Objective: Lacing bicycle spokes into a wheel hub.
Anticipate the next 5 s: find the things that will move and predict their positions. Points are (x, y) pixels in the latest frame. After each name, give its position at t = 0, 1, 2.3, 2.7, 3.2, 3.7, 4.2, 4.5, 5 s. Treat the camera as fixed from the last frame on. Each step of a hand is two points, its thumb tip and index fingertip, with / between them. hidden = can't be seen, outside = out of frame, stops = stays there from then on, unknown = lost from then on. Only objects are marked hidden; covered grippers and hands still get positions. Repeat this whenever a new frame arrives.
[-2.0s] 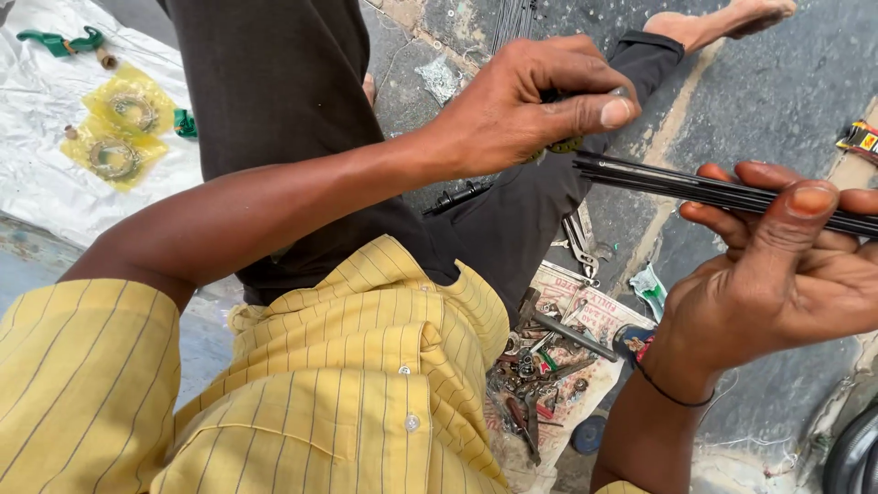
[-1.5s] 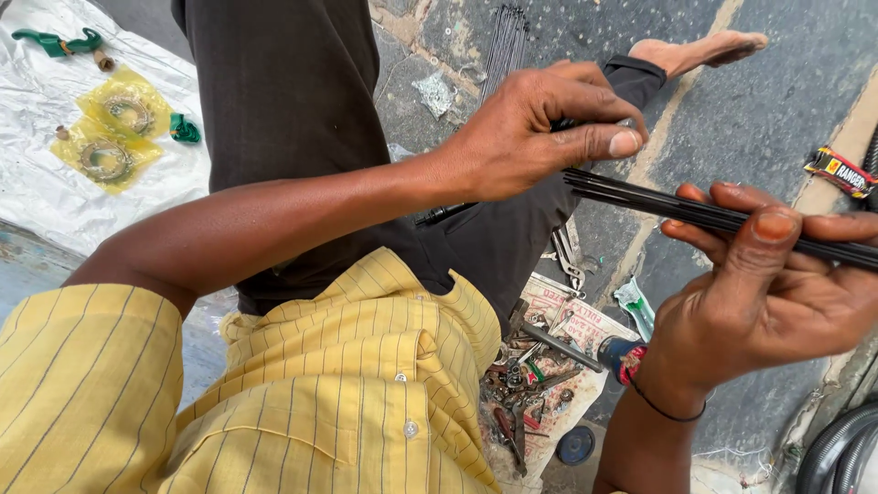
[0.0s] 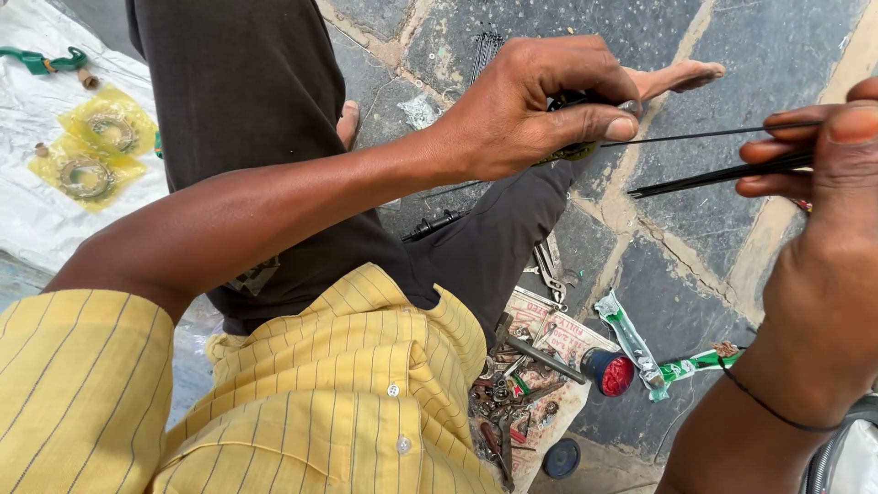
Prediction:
black bicycle wheel hub: (576, 121) (577, 114) (583, 99) (586, 101) (578, 112) (581, 114) (582, 115) (586, 127) (580, 116)
bundle of black spokes: (761, 169) (762, 145) (754, 129) (755, 136) (750, 132) (751, 133) (750, 132) (772, 121) (748, 182)
left hand: (628, 135)/(640, 110) (621, 114)/(633, 91) (638, 106)/(636, 89) (637, 111)/(639, 95) (621, 108)/(641, 84) (626, 108)/(641, 93) (629, 114)/(644, 97) (640, 123)/(657, 107) (633, 116)/(654, 98)
right hand: (844, 166)/(818, 146) (862, 158)/(802, 148) (862, 144)/(805, 127) (867, 127)/(830, 106) (842, 129)/(793, 117) (853, 123)/(790, 124) (858, 140)/(809, 110) (827, 95)/(766, 115) (863, 193)/(798, 187)

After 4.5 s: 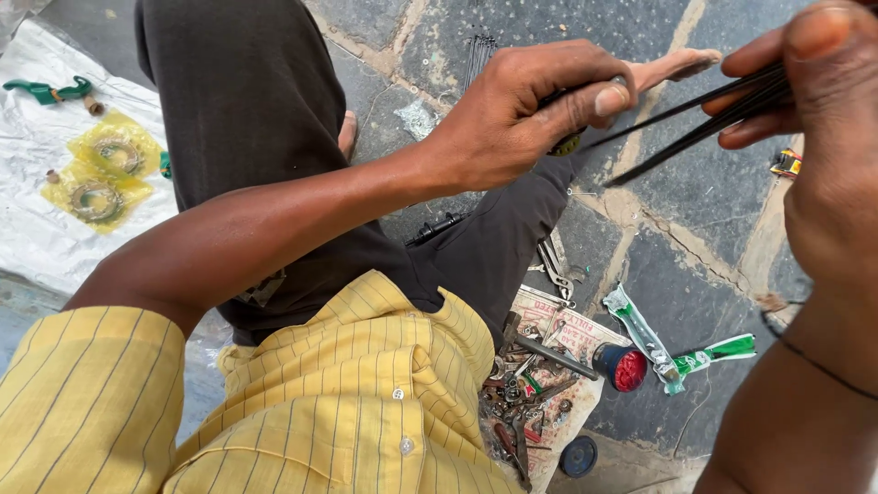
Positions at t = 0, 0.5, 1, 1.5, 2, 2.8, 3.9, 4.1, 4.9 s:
black bicycle wheel hub: (571, 117) (563, 106) (562, 117) (565, 136) (566, 136) (566, 130) (568, 125) stops
bundle of black spokes: (755, 99) (738, 163) (734, 154) (749, 150) (733, 143) (771, 126) (747, 120) (736, 110) (740, 120)
left hand: (623, 109)/(641, 93) (615, 102)/(637, 84) (617, 114)/(641, 95) (613, 141)/(647, 122) (613, 146)/(644, 130) (620, 138)/(637, 128) (617, 123)/(646, 108) (617, 126)/(644, 112) (619, 115)/(628, 103)
right hand: (805, 68)/(751, 94) (854, 166)/(789, 164) (842, 142)/(769, 151) (806, 113)/(758, 127) (795, 99)/(743, 115) (838, 159)/(795, 110) (839, 123)/(778, 119) (831, 84)/(769, 91) unknown

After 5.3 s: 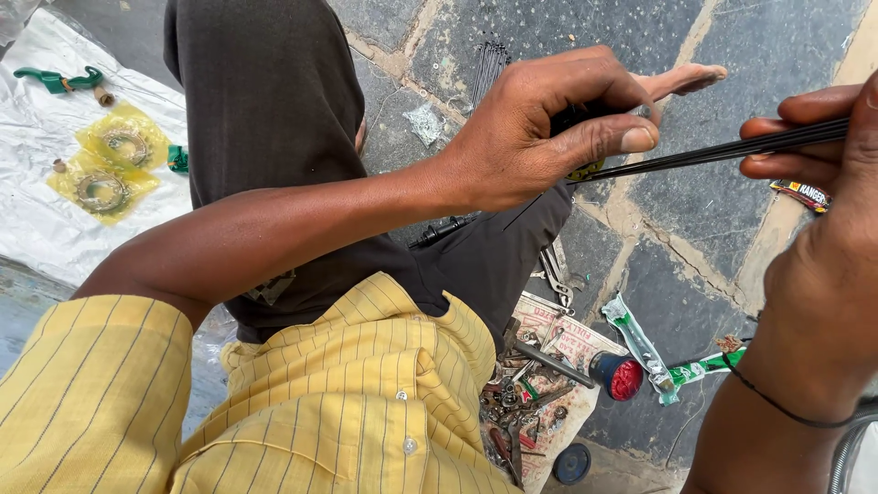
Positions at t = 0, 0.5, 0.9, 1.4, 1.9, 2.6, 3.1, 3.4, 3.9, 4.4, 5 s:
black bicycle wheel hub: (584, 139) (589, 119) (580, 120) (580, 121) (593, 131) (586, 121) (582, 120) (583, 121) (585, 123) (579, 109) (579, 123)
bundle of black spokes: (761, 144) (789, 150) (751, 129) (756, 134) (726, 117) (714, 228) (712, 246) (719, 251) (689, 149) (700, 201) (721, 143)
left hand: (640, 139)/(649, 123) (645, 114)/(654, 101) (637, 117)/(654, 100) (638, 120)/(656, 107) (644, 126)/(651, 117) (635, 117)/(654, 99) (634, 122)/(655, 104) (634, 122)/(658, 101) (635, 112)/(640, 100) (618, 93)/(641, 85) (625, 105)/(633, 100)
right hand: (869, 153)/(792, 149) (801, 120)/(754, 129) (819, 139)/(762, 132) (871, 141)/(809, 116) (719, 91)/(720, 97) (719, 201)/(738, 222) (727, 239)/(746, 230) (764, 262)/(752, 240) (756, 106)/(729, 130) (730, 199)/(755, 181) (704, 117)/(721, 100)

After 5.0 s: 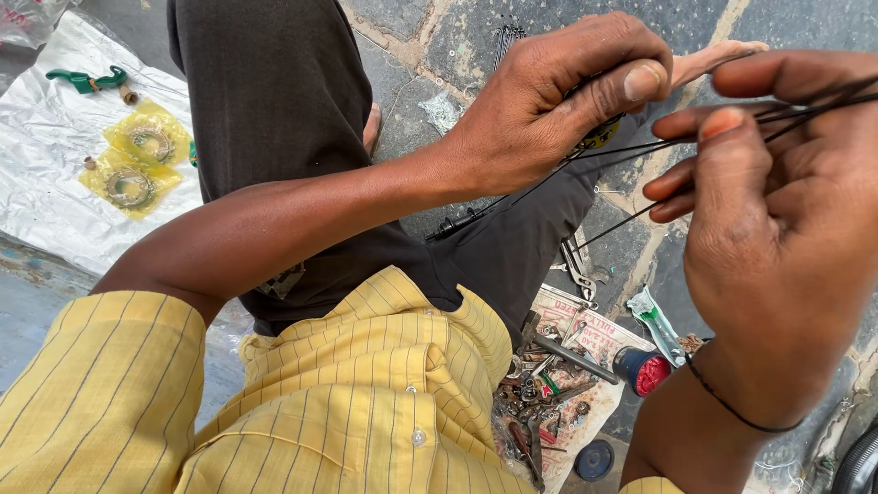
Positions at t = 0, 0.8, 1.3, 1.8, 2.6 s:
black bicycle wheel hub: (595, 108) (598, 102) (590, 103) (595, 110) (599, 77)
bundle of black spokes: (755, 129) (747, 160) (740, 163) (685, 144) hidden
left hand: (646, 88)/(656, 82) (654, 95)/(661, 80) (647, 90)/(669, 76) (650, 101)/(663, 90) (632, 63)/(654, 52)
right hand: (735, 100)/(756, 80) (782, 148)/(792, 121) (784, 175)/(771, 137) (774, 128)/(769, 91) (552, 178)/(561, 173)

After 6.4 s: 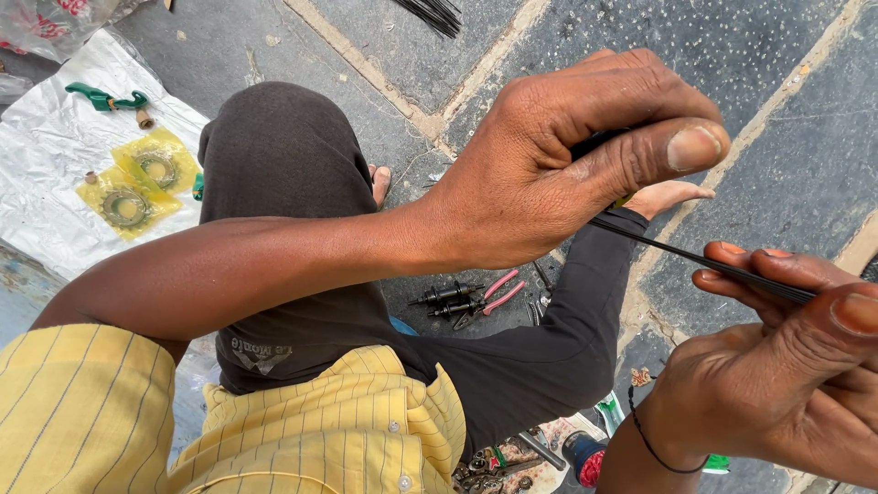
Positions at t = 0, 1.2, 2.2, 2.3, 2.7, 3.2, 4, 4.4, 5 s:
black bicycle wheel hub: (609, 156) (587, 127) (599, 140) (595, 152) (595, 170) (603, 170) (623, 208) (638, 269) (651, 159)
small bunch of black spokes: (755, 280) (651, 176) (785, 274) (755, 284) (750, 287) (782, 271) (832, 174) (849, 321) hidden
left hand: (673, 176)/(698, 167) (650, 151)/(666, 126) (677, 174)/(686, 150) (677, 183)/(689, 153) (674, 213)/(677, 180) (672, 170)/(676, 156) (677, 208)/(684, 200) (689, 265)/(673, 251) (687, 221)/(693, 159)
right hand: (766, 175)/(773, 187) (636, 170)/(621, 181) (869, 325)/(840, 270) outside/(857, 294) (871, 321)/(844, 260) (829, 471)/(798, 413) outside/(842, 258) outside (576, 210)/(580, 204)

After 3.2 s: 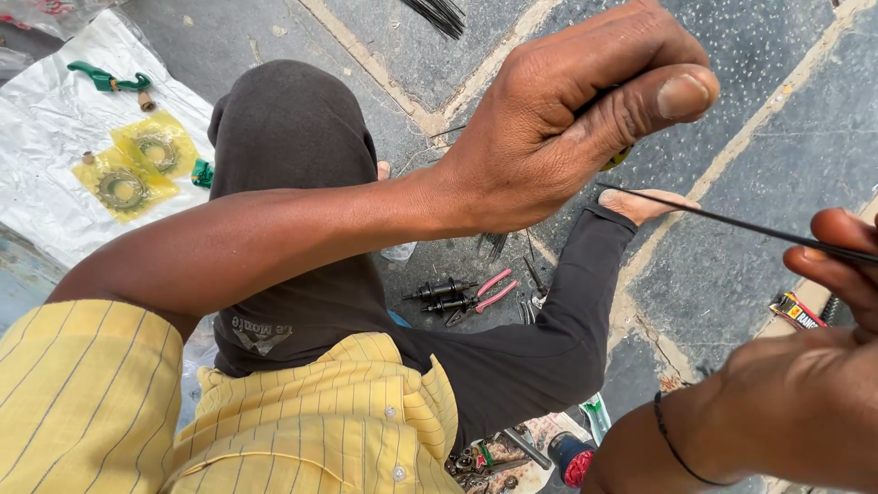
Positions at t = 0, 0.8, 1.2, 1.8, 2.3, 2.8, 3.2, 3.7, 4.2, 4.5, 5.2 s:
black bicycle wheel hub: (612, 126) (632, 155) (645, 211) (657, 118) (645, 82) (677, 158) (668, 153) (671, 151) (658, 144) (647, 129) (654, 135)
small bunch of black spokes: (775, 233) (824, 134) (839, 274) hidden hidden hidden hidden hidden hidden hidden hidden
single black spoke: hidden hidden hidden hidden (653, 171) (817, 227) (664, 184) hidden hidden hidden hidden
left hand: (679, 117)/(680, 116) (686, 144)/(688, 153) (697, 196)/(677, 201) (689, 179)/(695, 120) (669, 95)/(679, 74) (740, 155)/(744, 146) (732, 150)/(735, 145) (719, 149)/(725, 136) (728, 132)/(731, 108) (725, 126)/(723, 100) (728, 109)/(715, 95)
right hand: (820, 419)/(790, 370) (874, 253)/(831, 218) outside/(875, 240) (569, 211)/(574, 205) (630, 180)/(637, 180) (798, 209)/(813, 219) (666, 199)/(683, 183) (587, 225)/(572, 234) (565, 215)/(594, 186) (561, 184)/(568, 167) (572, 180)/(583, 154)

